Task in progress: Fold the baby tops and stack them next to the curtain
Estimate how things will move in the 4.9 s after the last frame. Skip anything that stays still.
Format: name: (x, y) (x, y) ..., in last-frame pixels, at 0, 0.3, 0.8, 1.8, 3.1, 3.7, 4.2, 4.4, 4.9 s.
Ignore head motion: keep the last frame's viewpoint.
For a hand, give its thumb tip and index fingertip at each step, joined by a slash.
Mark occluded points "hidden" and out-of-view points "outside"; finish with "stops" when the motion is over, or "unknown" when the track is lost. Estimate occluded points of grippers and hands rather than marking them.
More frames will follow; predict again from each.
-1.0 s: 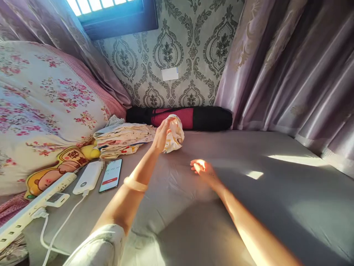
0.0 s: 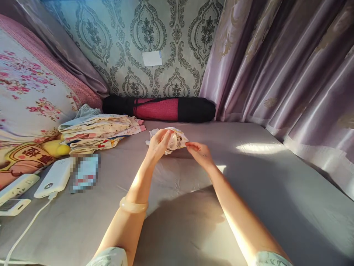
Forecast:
white lion-print baby top: (172, 140) (182, 141) (194, 157) (189, 161) (194, 153) (181, 142) (171, 148) (177, 154) (175, 149)
left hand: (173, 131)/(175, 133) (178, 139)/(174, 139) (183, 145)/(182, 139) (184, 140)/(183, 147) (171, 141)/(174, 141) (150, 117)/(149, 114) (151, 108)/(148, 112) (157, 128)/(156, 127) (154, 117)/(153, 120)
right hand: (186, 146)/(184, 145) (200, 134)/(200, 136) (211, 136)/(208, 136) (195, 144)/(192, 145) (209, 138)/(206, 139) (197, 133)/(197, 131) (200, 115)/(203, 123) (197, 130)/(201, 131) (209, 123)/(207, 124)

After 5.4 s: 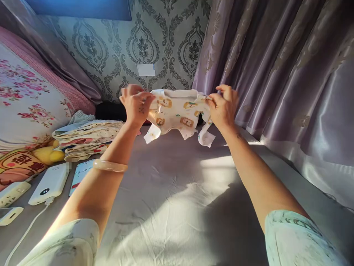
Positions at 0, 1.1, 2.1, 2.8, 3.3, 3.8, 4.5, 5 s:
white lion-print baby top: (177, 113) (180, 129) (176, 177) (176, 169) (177, 166) (177, 166) (176, 163) (175, 161)
left hand: (151, 96)/(149, 97) (151, 106)/(154, 106) unknown
right hand: (206, 100)/(206, 101) (204, 110)/(208, 113) (193, 144)/(194, 145) (192, 142)/(193, 142) (189, 140)/(189, 140) (185, 139)/(185, 140) unknown

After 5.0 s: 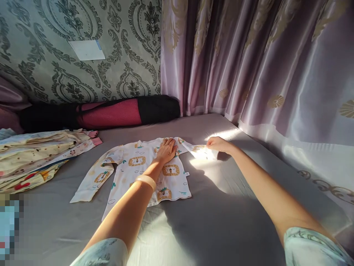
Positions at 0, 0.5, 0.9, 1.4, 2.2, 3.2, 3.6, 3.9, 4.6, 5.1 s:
left hand: (175, 146)/(176, 141) (176, 147)/(177, 141) (178, 148)/(178, 141) (179, 148)/(179, 142) (179, 148)/(178, 142) (135, 168)/(138, 161) (85, 173)/(83, 171) (87, 182)/(79, 185) (64, 166)/(60, 167) (58, 164)/(62, 157)

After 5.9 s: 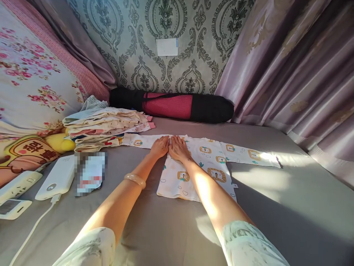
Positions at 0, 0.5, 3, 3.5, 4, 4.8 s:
right hand: (171, 145)/(172, 137) (176, 142)/(179, 136) (230, 201)/(242, 208) (224, 167)/(222, 170) (206, 162)/(208, 153) (203, 163)/(205, 154)

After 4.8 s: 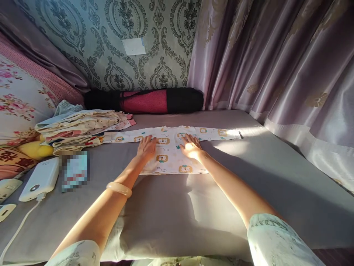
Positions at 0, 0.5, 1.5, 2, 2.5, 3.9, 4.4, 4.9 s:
left hand: (155, 145)/(158, 141) (167, 149)/(166, 142) (167, 151)/(164, 144) (167, 151)/(164, 144) (167, 151)/(165, 144) (167, 152)/(165, 145) (178, 138)/(174, 140) (196, 135)/(195, 131)
right hand: (180, 145)/(182, 138) (173, 150)/(172, 142) (186, 144)/(189, 138) (175, 133)/(179, 128) (176, 132)/(179, 127) (200, 131)/(200, 127) (212, 133)/(214, 130) unknown

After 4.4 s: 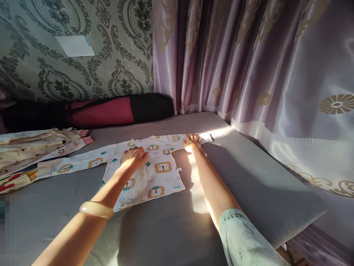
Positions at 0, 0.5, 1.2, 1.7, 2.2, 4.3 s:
white lion-print baby top: (144, 167) (144, 167) (142, 167) (142, 167) (143, 168) (153, 166)
left hand: (147, 152)/(143, 154) (168, 144)/(167, 139) (174, 147)/(168, 136) (175, 149)/(170, 138) unknown

